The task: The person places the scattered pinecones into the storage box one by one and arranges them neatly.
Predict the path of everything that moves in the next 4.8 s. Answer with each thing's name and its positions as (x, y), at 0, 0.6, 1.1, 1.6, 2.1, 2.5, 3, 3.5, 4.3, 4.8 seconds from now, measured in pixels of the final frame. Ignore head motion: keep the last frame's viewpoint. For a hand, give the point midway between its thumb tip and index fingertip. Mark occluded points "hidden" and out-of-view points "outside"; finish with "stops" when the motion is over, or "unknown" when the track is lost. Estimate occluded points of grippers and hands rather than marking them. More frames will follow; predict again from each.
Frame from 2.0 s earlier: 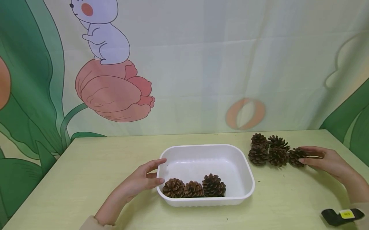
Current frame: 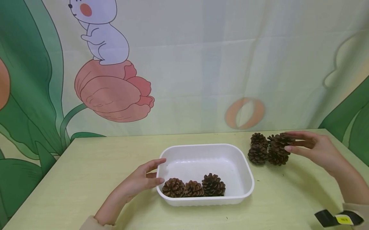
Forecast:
brown pinecone: (283, 144) (265, 150) (254, 156) (245, 163) (239, 171) (236, 176) (235, 179) (235, 183) stops
right hand: (277, 138) (261, 144) (251, 150) (242, 157) (237, 164) (235, 169) (232, 172) (230, 174) (229, 177) (232, 172)

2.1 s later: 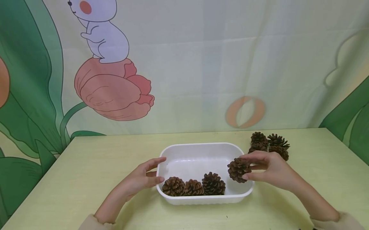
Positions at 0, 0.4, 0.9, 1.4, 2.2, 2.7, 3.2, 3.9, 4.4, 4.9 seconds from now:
brown pinecone: (239, 170) (236, 175) (235, 178) (235, 182) stops
right hand: (237, 163) (235, 168) (232, 171) (230, 173) (229, 176) (233, 171) (243, 157) (258, 145) (264, 146) (267, 148)

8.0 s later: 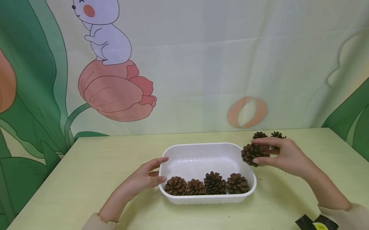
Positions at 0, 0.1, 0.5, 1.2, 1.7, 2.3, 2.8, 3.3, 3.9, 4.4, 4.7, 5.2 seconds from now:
brown pinecone: (252, 155) (245, 155) (228, 154) (202, 158) (186, 159) (179, 165) (179, 167) (175, 169) stops
right hand: (248, 148) (241, 148) (224, 148) (198, 153) (182, 154) (176, 159) (177, 162) (175, 163) (176, 161) (191, 153) (201, 150) (220, 146)

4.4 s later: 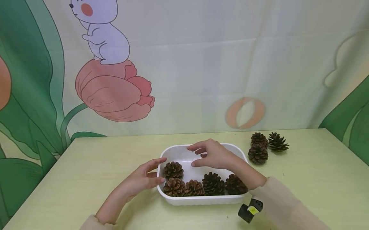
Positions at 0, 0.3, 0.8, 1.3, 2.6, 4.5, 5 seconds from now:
right hand: (189, 154) (199, 151) (219, 146) (235, 142) (251, 143) (252, 142) (250, 140)

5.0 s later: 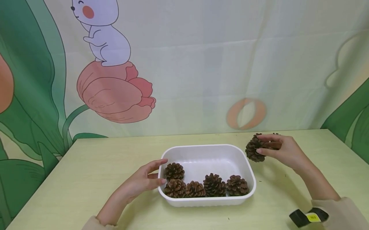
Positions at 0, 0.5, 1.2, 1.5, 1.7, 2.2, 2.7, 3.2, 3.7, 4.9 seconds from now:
brown pinecone: (256, 150) (255, 148) (241, 151) (231, 154) (225, 155) (210, 158) (198, 166) (194, 170) (194, 171) (195, 173)
right hand: (251, 141) (251, 139) (239, 143) (228, 146) (221, 148) (208, 151) (197, 157) (192, 162) stops

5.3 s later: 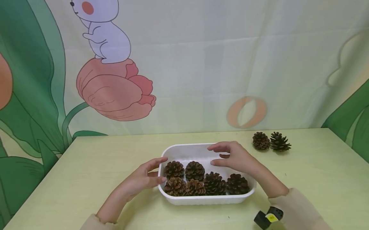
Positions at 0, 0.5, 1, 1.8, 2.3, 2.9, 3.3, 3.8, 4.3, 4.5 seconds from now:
dark spiky pinecone: (280, 142) (280, 142) (280, 142) (280, 142) (280, 142) (279, 141) (279, 141) (279, 135) (274, 130) (271, 130)
right hand: (208, 153) (225, 142) (242, 133) (268, 125) (271, 130) (270, 134) (269, 133) (271, 128) (266, 124) (264, 124)

